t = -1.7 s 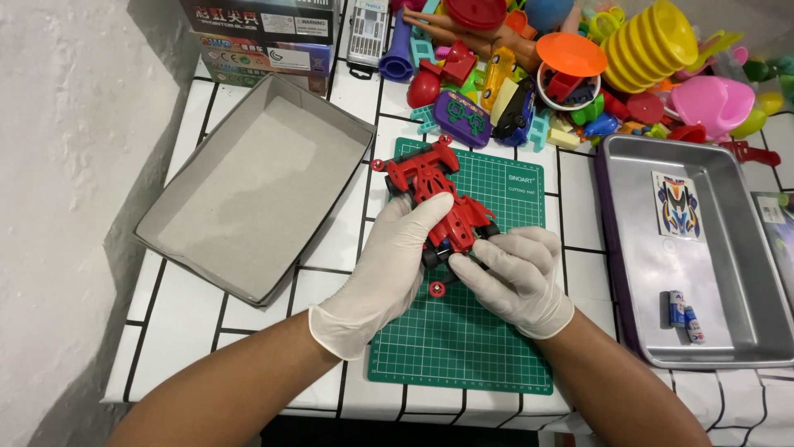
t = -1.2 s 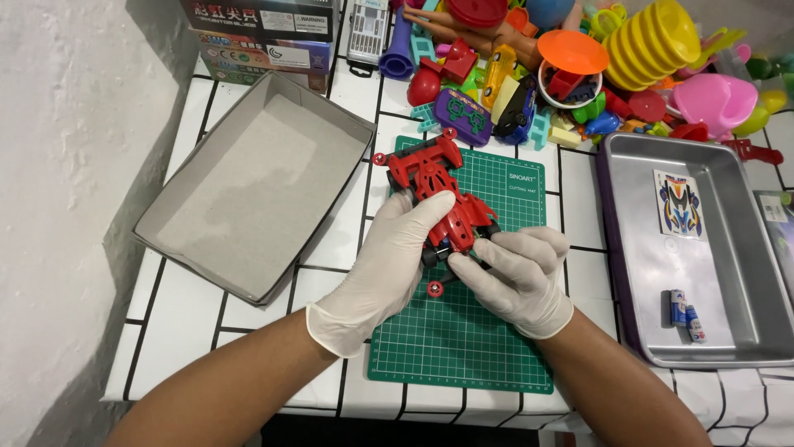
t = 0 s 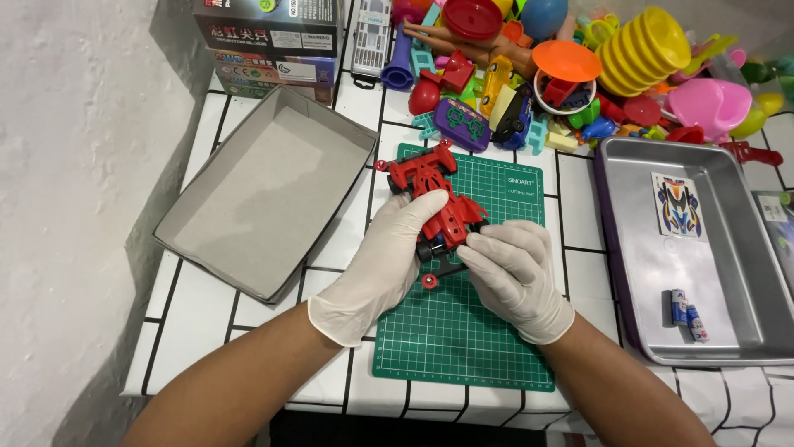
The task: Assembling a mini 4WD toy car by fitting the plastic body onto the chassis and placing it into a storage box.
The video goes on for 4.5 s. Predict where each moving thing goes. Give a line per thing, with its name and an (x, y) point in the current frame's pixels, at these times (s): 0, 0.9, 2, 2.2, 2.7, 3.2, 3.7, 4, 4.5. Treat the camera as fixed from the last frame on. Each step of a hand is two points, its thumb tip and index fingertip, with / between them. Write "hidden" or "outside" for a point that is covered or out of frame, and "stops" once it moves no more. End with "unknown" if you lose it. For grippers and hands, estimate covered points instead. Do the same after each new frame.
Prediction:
red mini 4WD toy car: (435, 202) (435, 188) (291, 176) (288, 178) (296, 196) (450, 245) (489, 246) stops
grey open cardboard box: (266, 192) (266, 192) (266, 192) (266, 192) (292, 217) (458, 258) (475, 250) stops
left hand: (456, 185)/(444, 187) (458, 189)/(440, 162) (289, 162)/(278, 149) (266, 150)/(259, 136) (238, 176)/(237, 179) (408, 244)/(394, 244) (444, 219)/(410, 215) (427, 182)/(423, 155) (425, 186)/(422, 156)
right hand: (468, 249)/(461, 253) (477, 266)/(490, 250) (298, 225)/(295, 206) (320, 208)/(337, 206) (351, 231)/(354, 245) (523, 256)/(521, 289) (553, 242)/(545, 249) (673, 223)/(718, 181) (665, 230)/(707, 180)

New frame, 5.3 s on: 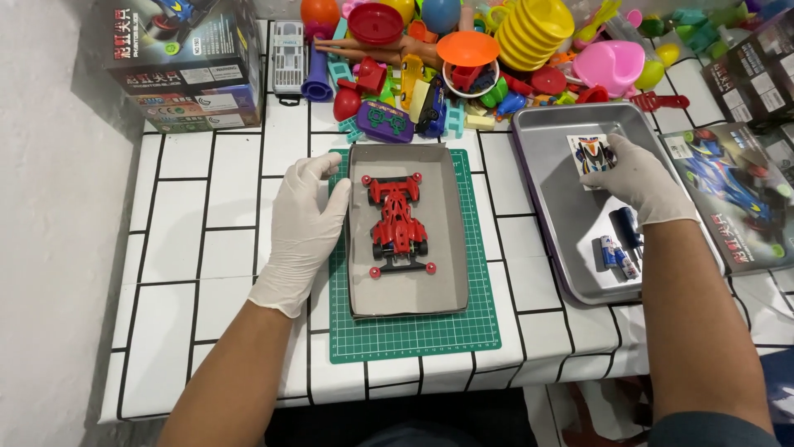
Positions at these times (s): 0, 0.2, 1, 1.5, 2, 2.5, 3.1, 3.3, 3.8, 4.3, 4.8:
colourful sticker sheet: (593, 159) (594, 158) (532, 162) (461, 186) (415, 208) (424, 211) stops
left hand: (343, 183)/(340, 158) (343, 185)/(341, 158) (510, 176)/(497, 167) (453, 183)/(448, 183) (411, 196)/(384, 153) (352, 235)/(340, 209) (381, 319)/(374, 289) (384, 318)/(381, 303) (386, 318)/(379, 295) (387, 317)/(376, 294) (384, 311)/(371, 311)
right hand: (585, 181)/(607, 139) (584, 181)/(605, 143) (519, 193)/(543, 141) (481, 195)/(483, 188) (462, 197)/(458, 178) (465, 235)/(474, 202) (464, 260)/(465, 234) (462, 261)/(464, 234) (410, 312)/(412, 310) (402, 306)/(415, 310) (412, 302)/(409, 295)

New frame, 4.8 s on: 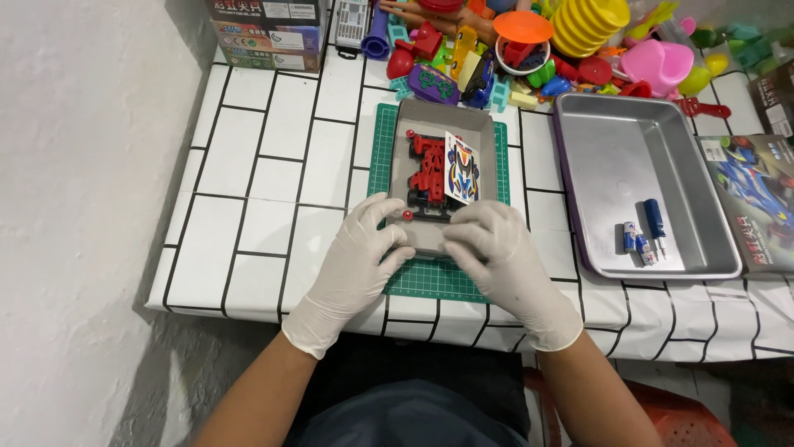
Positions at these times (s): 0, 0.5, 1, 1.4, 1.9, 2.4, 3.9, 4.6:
left hand: (416, 249)/(404, 247) (417, 250)/(407, 250) (417, 251)/(409, 249) (413, 244)/(404, 233) (407, 233)/(398, 204) (402, 227)/(389, 187) (393, 207)/(380, 184) (399, 197)/(383, 182)
right hand: (444, 243)/(442, 236) (491, 226)/(498, 199) (492, 225)/(496, 199) (492, 220)/(496, 197) (495, 217)/(495, 196) (495, 219)/(498, 194) (499, 219)/(494, 211) (479, 211)/(489, 213)

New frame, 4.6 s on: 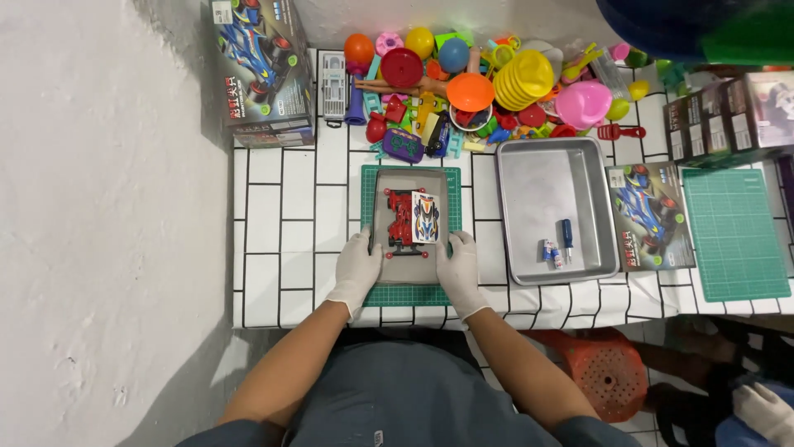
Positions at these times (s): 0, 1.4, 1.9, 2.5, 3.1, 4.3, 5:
red mini 4WD toy car: (402, 221) (599, 379) outside outside outside outside outside
grey open cardboard box: (409, 226) (621, 406) outside outside outside outside outside
colourful sticker sheet: (426, 217) (630, 412) outside outside outside outside outside
left hand: (380, 244)/(369, 228) (557, 351)/(573, 329) outside outside outside outside outside
right hand: (438, 241)/(447, 238) outside/(628, 442) outside outside outside outside outside

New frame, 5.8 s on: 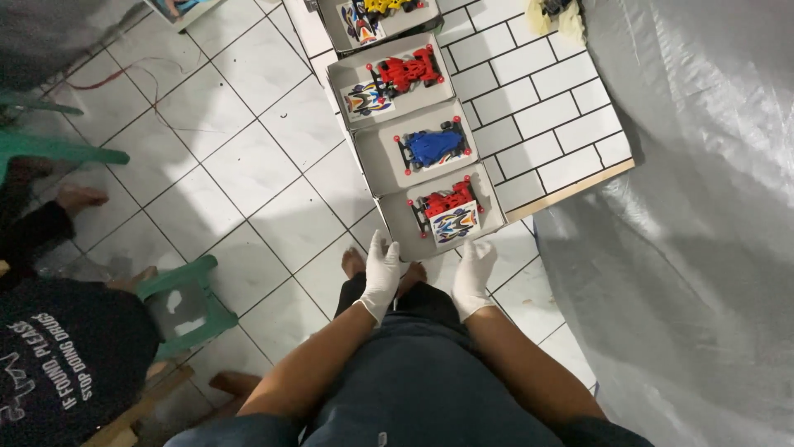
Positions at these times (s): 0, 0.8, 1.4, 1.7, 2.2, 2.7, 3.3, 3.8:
left hand: (396, 243)/(378, 232) (396, 241)/(386, 228) (380, 252)/(371, 243) (344, 314)/(335, 304) outside outside outside outside
right hand: (468, 238)/(483, 241) (502, 212)/(502, 205) (504, 233)/(509, 221) (433, 279)/(434, 270) (377, 418)/(383, 405) outside outside outside

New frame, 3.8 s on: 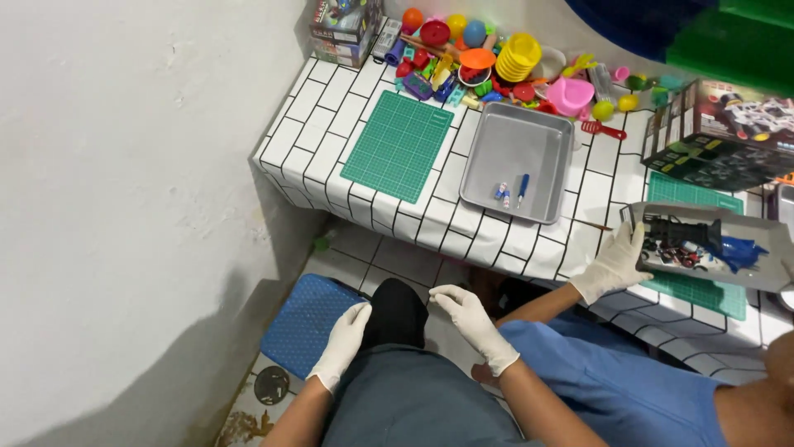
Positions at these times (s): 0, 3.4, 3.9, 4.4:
left hand: (368, 307)/(370, 303) (333, 133)/(335, 126) (327, 140)/(335, 129) (327, 132)/(333, 122)

